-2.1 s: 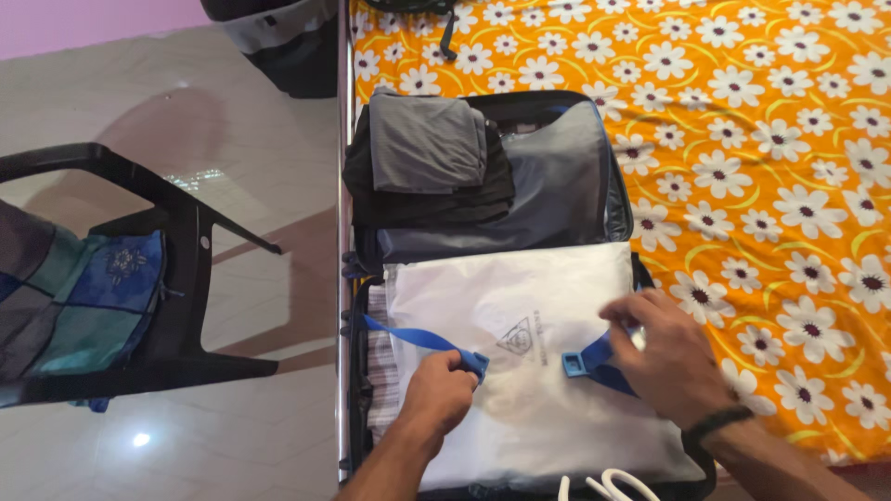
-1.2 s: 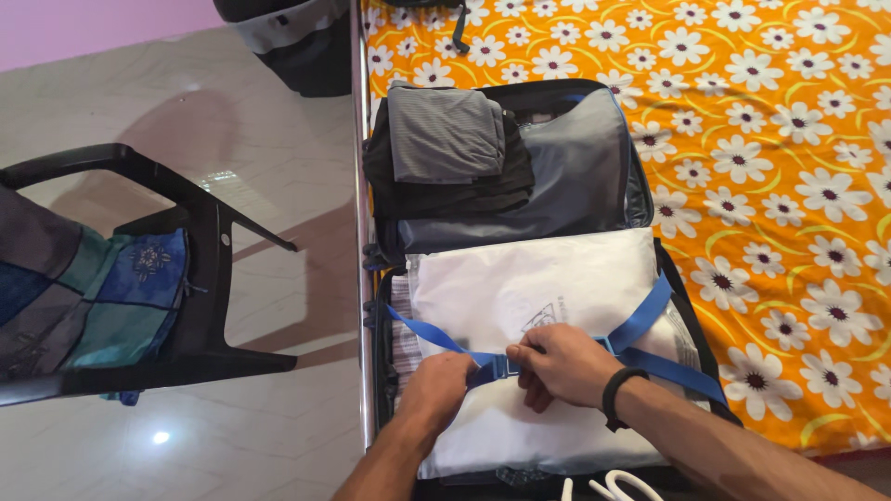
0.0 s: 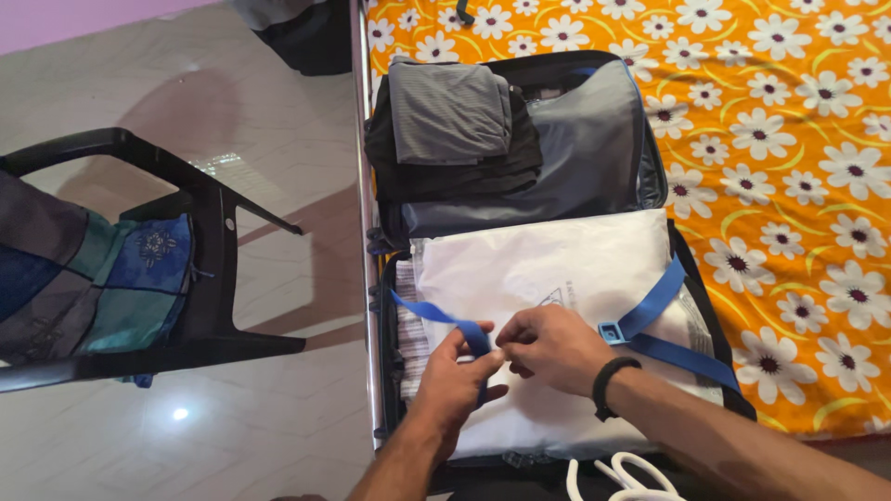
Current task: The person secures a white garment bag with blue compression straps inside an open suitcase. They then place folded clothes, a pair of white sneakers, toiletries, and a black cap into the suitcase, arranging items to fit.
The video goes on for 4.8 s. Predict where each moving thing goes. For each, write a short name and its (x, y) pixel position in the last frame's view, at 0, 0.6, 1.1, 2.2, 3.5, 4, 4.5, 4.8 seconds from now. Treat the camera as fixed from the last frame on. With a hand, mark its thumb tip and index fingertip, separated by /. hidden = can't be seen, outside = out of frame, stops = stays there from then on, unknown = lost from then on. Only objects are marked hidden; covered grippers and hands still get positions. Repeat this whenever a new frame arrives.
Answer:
blue strap with pronged buckle: (471, 337) (472, 334) (467, 343) (512, 336) (528, 341) stops
blue strap with socket buckle: (635, 333) (635, 333) (635, 333) (635, 333) (615, 322) (612, 325) (610, 324) (605, 324)
left hand: (501, 355)/(492, 334) (499, 355)/(480, 349) (485, 361)/(482, 336) (539, 336)/(543, 344) (554, 345)/(555, 354) (551, 341)/(551, 348) (552, 343)/(552, 350) (561, 343)/(558, 350)
right hand: (506, 351)/(505, 350) (491, 337)/(490, 342) (486, 329)/(487, 352) (555, 330)/(556, 348) (601, 332)/(607, 357) (598, 334)/(602, 356) (591, 335)/(594, 356) (586, 340)/(595, 363)

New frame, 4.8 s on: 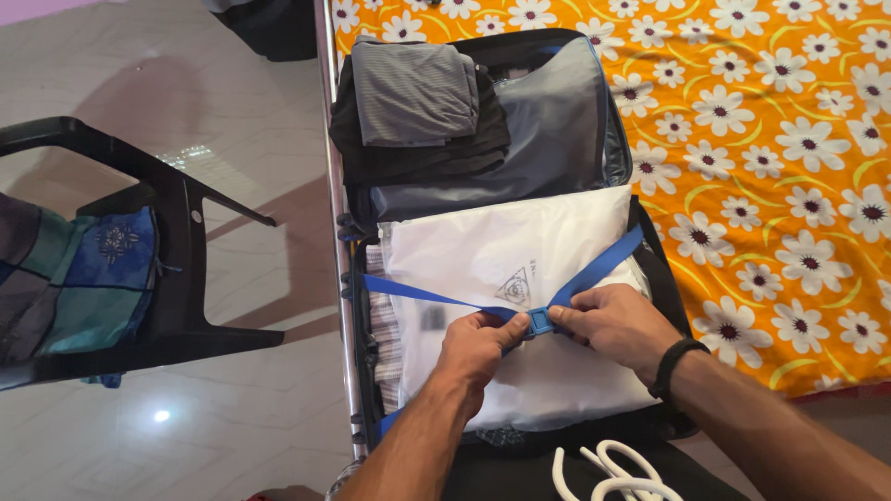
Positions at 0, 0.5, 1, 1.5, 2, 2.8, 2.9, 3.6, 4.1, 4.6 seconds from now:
left hand: (527, 318)/(526, 326) (524, 317)/(522, 327) (520, 316)/(516, 329) (446, 326)/(442, 341) (458, 355)/(437, 353) (651, 414)/(654, 408) (649, 425)/(655, 414) (677, 406)/(664, 396) (442, 393)/(398, 390) (426, 421)/(414, 409)
right hand: (551, 313)/(561, 336) (549, 314)/(561, 334) (555, 315)/(572, 320) (586, 327)/(589, 280) (623, 330)/(644, 274) (666, 379)/(664, 361) (665, 373)/(662, 348) (658, 364)/(681, 372) (609, 404)/(585, 349) (563, 445)/(541, 387)

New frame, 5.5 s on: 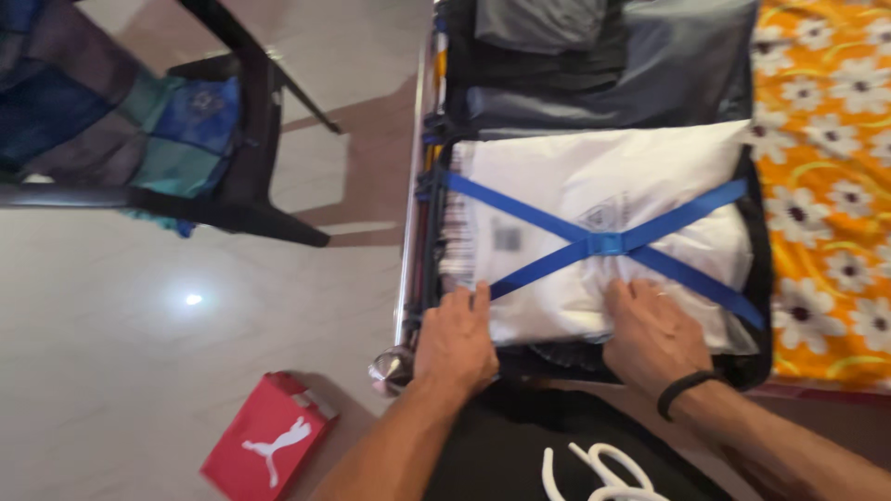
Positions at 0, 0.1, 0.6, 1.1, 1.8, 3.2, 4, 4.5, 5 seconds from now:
black hard-shell suitcase: (599, 153) (602, 148) (595, 157) (512, 144) (562, 195) (570, 126) stops
stack of folded gray and black clothes: (540, 31) (540, 31) (540, 31) (540, 31) (540, 31) outside (528, 11) outside outside
left hand: (480, 335)/(478, 284) (478, 339)/(479, 287) (437, 311)/(441, 289) (320, 321)/(336, 268) (335, 172)/(361, 146) outside outside/(504, 1) outside outside
right hand: (622, 330)/(617, 302) (622, 329)/(617, 304) (539, 323)/(554, 300) (362, 300)/(381, 284) (415, 193)/(438, 187) (509, 20)/(505, 60) (524, 14)/(524, 78) (536, 5)/(527, 99) outside/(504, 37)

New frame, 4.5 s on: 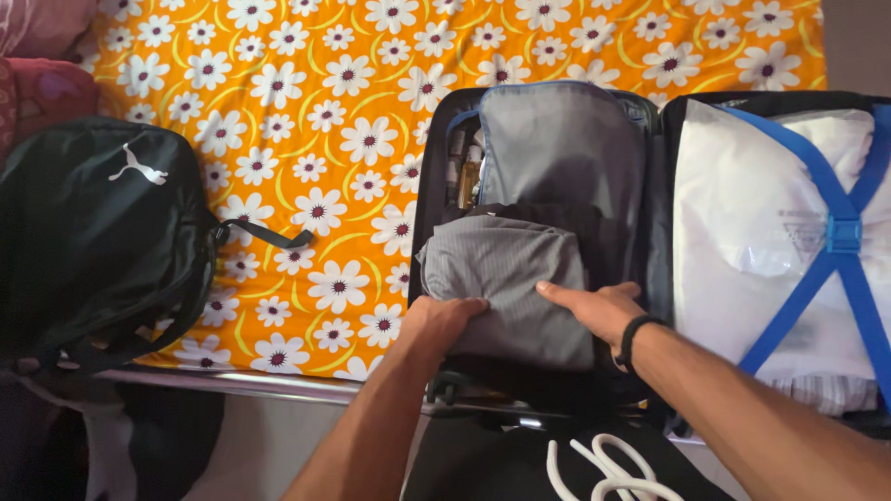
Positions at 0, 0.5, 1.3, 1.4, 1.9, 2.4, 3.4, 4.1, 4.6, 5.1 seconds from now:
stack of folded gray and black clothes: (508, 289) (517, 294) (540, 300) (535, 300) (578, 259) (864, 222) (864, 261) (879, 268) stops
gray divider flap with blue trim: (564, 167) (564, 167) (564, 167) (564, 167) (564, 167) (564, 167) (564, 167) (577, 226) (701, 248) (737, 262)
left hand: (463, 325)/(486, 298) (491, 304)/(484, 322) (491, 298)/(496, 310) (497, 298)/(508, 309) (528, 234)/(545, 239) (784, 229)/(777, 236) (680, 265)/(646, 256) (516, 290)/(517, 294) (657, 316)/(650, 286) (541, 320)/(530, 299)
right hand: (546, 286)/(632, 299) (554, 303)/(557, 323) (584, 303)/(573, 318) (581, 301)/(565, 325) (650, 262)/(606, 285) outside outside (612, 366)/(615, 333) (831, 294)/(802, 341) (818, 298)/(769, 317)

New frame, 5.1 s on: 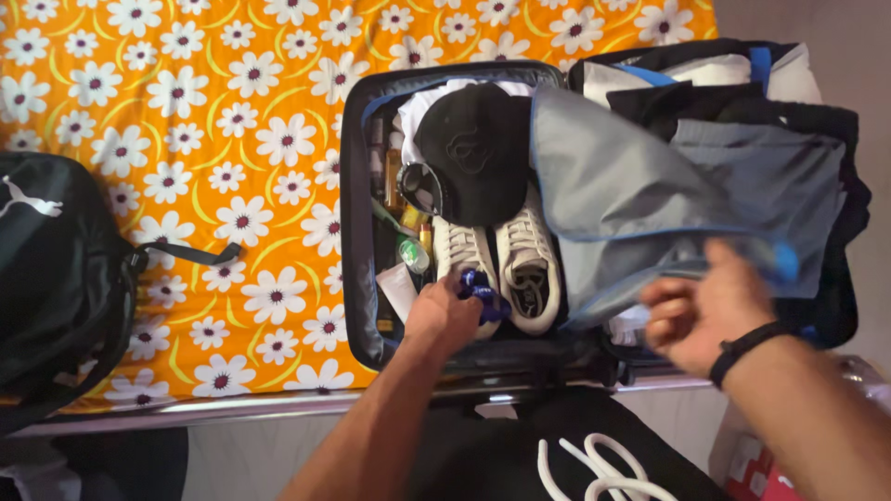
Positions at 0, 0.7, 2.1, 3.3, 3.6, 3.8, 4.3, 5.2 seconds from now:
gray divider flap with blue trim: (640, 216) (599, 174) (598, 196) (677, 171) (669, 186) (660, 178) (674, 182) (667, 175)
black cap: (473, 150) (473, 122) (775, 13) (833, 72) stops
white sneaker with blue item inside: (464, 264) (491, 150) (491, 150) (491, 150) (491, 150) (460, 164) (466, 194) (460, 252)
white sneaker with dark insole: (526, 267) (526, 267) (526, 267) (526, 267) (526, 267) (526, 267) (526, 267) (523, 241)
left hand: (474, 299)/(463, 281) (486, 182)/(428, 158) (556, 167)/(555, 184) (656, 175)/(647, 162) (519, 234)/(514, 228) (496, 261)/(483, 265) (478, 285)/(476, 275) (487, 373)/(492, 327)
right hand: (710, 238)/(675, 263) (576, 218)/(596, 183) (867, 61)/(848, 43) (623, 192)/(673, 102) (637, 163)/(660, 94) (655, 128)/(690, 61) (713, 84)/(752, 25) (555, 351)/(528, 313)

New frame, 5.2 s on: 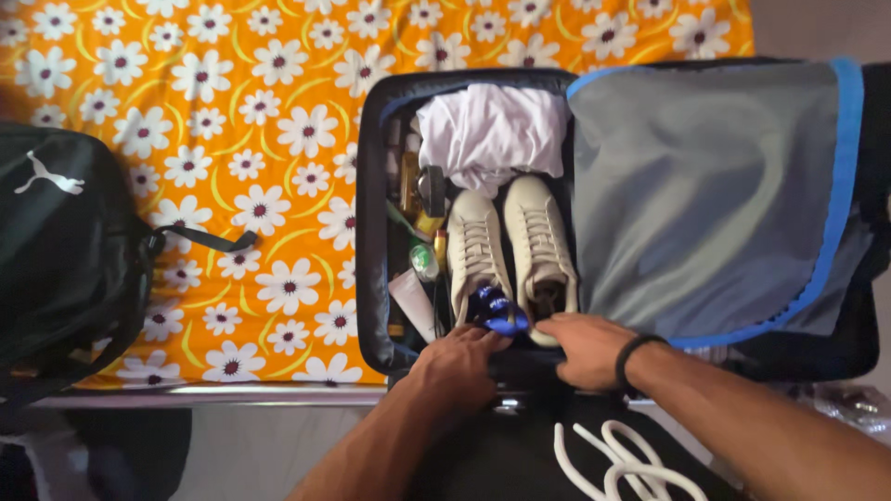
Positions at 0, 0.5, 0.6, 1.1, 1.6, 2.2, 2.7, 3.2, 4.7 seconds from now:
white sneaker with dark insole: (540, 253) (543, 252) (545, 247) (543, 248) (539, 253) (533, 257) (533, 256) (539, 251) (588, 273)
white toiletry tube: (414, 303) (414, 303) (414, 303) (414, 303) (417, 306) (423, 315) (430, 321) hidden (506, 323)
small dark toiletry item: hidden hidden hidden hidden hidden hidden hidden (475, 242) (766, 391)
left hand: (495, 384)/(502, 337) (505, 341)/(480, 332) (508, 336)/(482, 318) (511, 340)/(501, 336) (409, 289)/(390, 284) (407, 297)/(414, 276) (461, 311)/(420, 305) (493, 256)/(474, 274) (710, 375)/(705, 329)
right hand: (566, 367)/(540, 325) (559, 349)/(542, 326) (557, 348)/(539, 325) (559, 338)/(547, 323) (560, 335)/(551, 323) (551, 346)/(551, 335) (555, 333)/(554, 323) (532, 314)/(534, 302) (754, 378)/(744, 388)

